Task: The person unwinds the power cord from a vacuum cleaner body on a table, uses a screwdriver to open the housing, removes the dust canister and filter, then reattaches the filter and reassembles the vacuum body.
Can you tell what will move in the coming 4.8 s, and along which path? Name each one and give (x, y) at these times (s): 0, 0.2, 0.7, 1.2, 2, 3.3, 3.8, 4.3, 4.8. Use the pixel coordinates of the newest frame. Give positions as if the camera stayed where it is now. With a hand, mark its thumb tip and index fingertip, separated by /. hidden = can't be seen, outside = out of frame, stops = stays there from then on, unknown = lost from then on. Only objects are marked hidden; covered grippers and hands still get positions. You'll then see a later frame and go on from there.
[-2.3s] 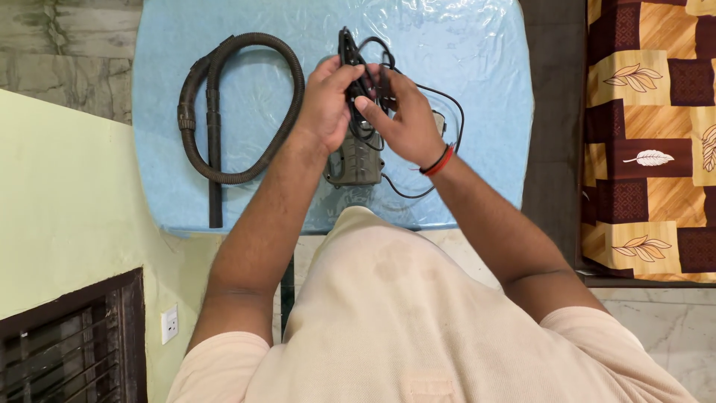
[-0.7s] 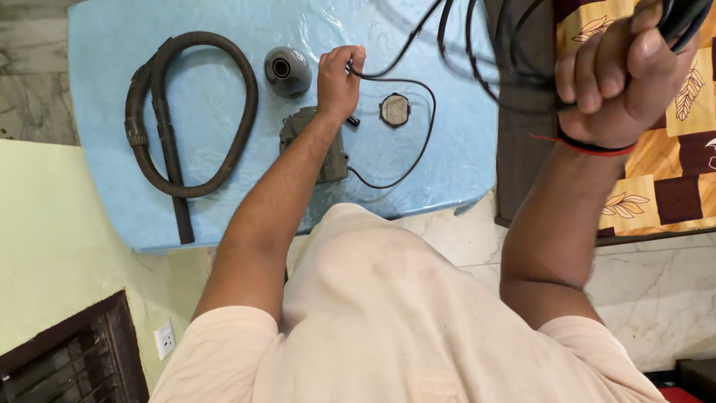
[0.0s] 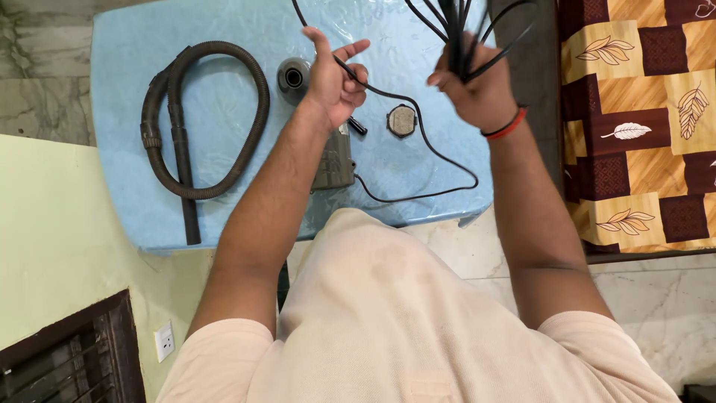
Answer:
black power cord: (459, 39) (446, 45) (396, 60) (373, 98) (483, 61) (465, 101) (463, 111) (465, 118) (465, 118)
left hand: (306, 27)/(368, 45) (319, 27)/(363, 41) (379, 74)/(376, 87) (404, 96)/(405, 110) (329, 102)/(342, 103) (308, 155)/(286, 145) (313, 165)/(308, 159) (316, 171)/(309, 161) (314, 168)/(310, 149)
right hand: (431, 74)/(447, 77) (419, 82)/(437, 81) (392, 124)/(404, 113) (388, 126)/(394, 134) (476, 40)/(484, 39) (475, 127)/(466, 120) (458, 164)/(466, 147) (376, 132)/(373, 107) (359, 132)/(363, 112)

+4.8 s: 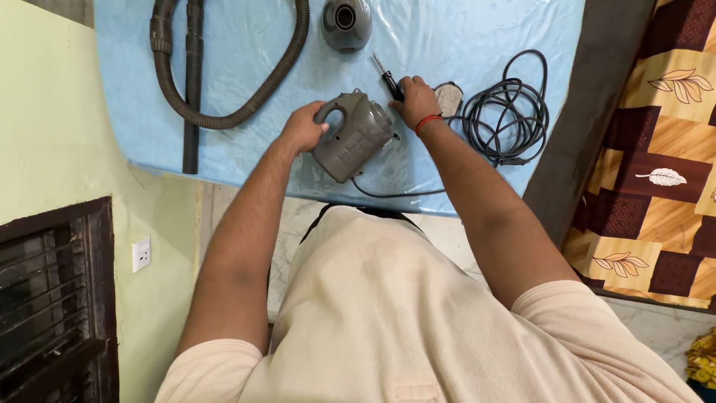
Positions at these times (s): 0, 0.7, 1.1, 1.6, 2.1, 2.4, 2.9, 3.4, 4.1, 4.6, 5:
gray vacuum cleaner body: (352, 135) (346, 135) (354, 127) (367, 127) stops
black-handled screwdriver: (389, 81) (399, 104) (365, 113) (349, 116) (363, 114) (411, 111) (408, 117) (356, 114) stops
left hand: (329, 125)/(329, 104) (329, 116)/(327, 105) (333, 118)/(332, 117) (354, 128)/(351, 124) (350, 126)/(348, 116) (337, 111)/(340, 109) (337, 117)/(337, 114) (344, 118)/(344, 113) stops
right hand: (387, 101)/(396, 80) (422, 109)/(423, 103) (384, 125)/(385, 113) (367, 128)/(367, 116) (384, 115)/(391, 107) (444, 118)/(424, 125) (436, 116)/(435, 109) (378, 120)/(366, 107) (368, 121)/(360, 107) (359, 121)/(362, 102) (351, 115)/(364, 99)

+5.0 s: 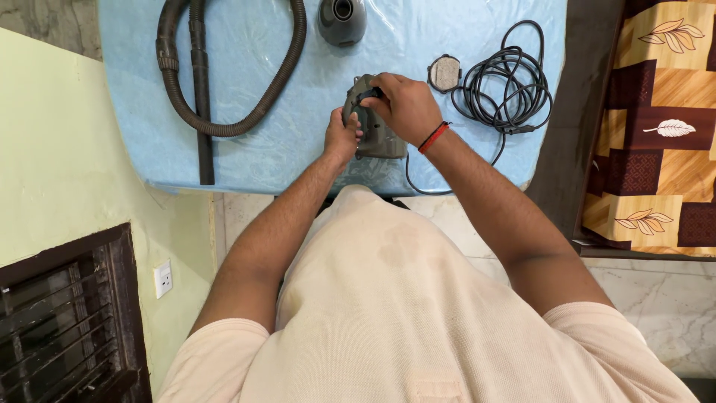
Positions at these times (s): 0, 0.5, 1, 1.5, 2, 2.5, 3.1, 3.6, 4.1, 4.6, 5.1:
left hand: (355, 114)/(353, 110) (356, 113)/(354, 108) (348, 100)/(357, 111) (351, 101)/(358, 114) stops
right hand: (365, 102)/(376, 84) (366, 102)/(378, 90) (364, 101)/(378, 94) (363, 102)/(374, 86) (366, 101)/(376, 94) (361, 112)/(362, 89) (367, 105)/(373, 99) (368, 110)/(357, 92) (365, 102)/(379, 98) (371, 110)/(374, 105) (370, 95)/(380, 91)

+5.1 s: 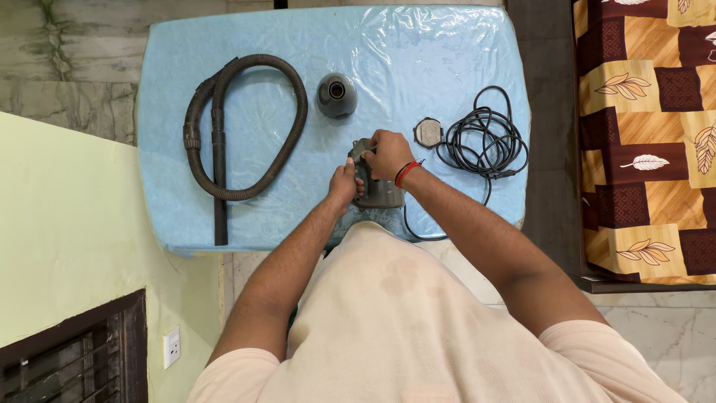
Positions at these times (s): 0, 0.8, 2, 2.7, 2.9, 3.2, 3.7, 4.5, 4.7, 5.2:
left hand: (350, 158)/(358, 171) (349, 160)/(357, 173) (350, 159)/(358, 173) (349, 158)/(357, 172) (350, 157)/(357, 172) (350, 159)/(357, 172) (350, 158)/(357, 172) (352, 160)/(355, 168) (357, 171)/(351, 167) (354, 170)/(348, 168)
right hand: (364, 155)/(372, 151) (363, 165)/(371, 162) (363, 162)/(373, 159) (365, 154)/(373, 154) (366, 158)/(380, 161) (365, 164)/(375, 157) (374, 160)/(371, 158) (365, 161)/(376, 158) (364, 164)/(373, 160) (361, 166)/(355, 148)

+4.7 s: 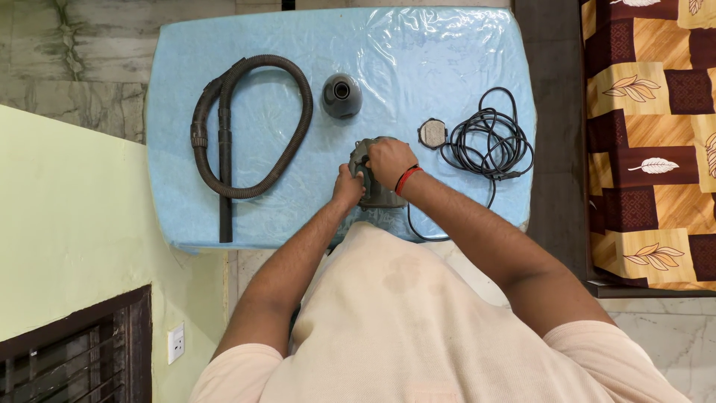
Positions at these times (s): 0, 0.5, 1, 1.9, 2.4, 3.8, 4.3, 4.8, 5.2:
right hand: (369, 164)/(377, 160) (365, 166)/(359, 148) (362, 163)/(374, 161) (370, 165)/(365, 156) (364, 161)/(376, 160) (369, 163)/(382, 163) (373, 166)/(374, 155) (369, 158)/(384, 160) (369, 162)/(380, 161)

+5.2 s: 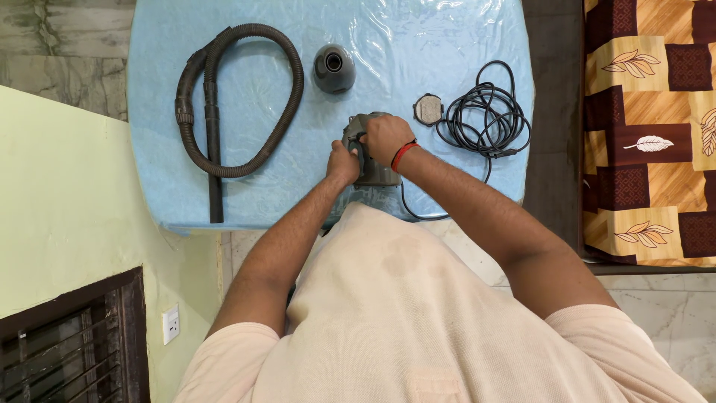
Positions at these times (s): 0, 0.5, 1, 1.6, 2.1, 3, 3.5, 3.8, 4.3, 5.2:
right hand: (363, 140)/(374, 139) (366, 144)/(365, 135) (359, 136)/(376, 139) (368, 140)/(369, 132) (358, 134)/(374, 124) (360, 141)/(369, 134) (363, 144)/(360, 122) (362, 139)/(379, 137) (363, 141)/(374, 139) (358, 135)/(369, 130)

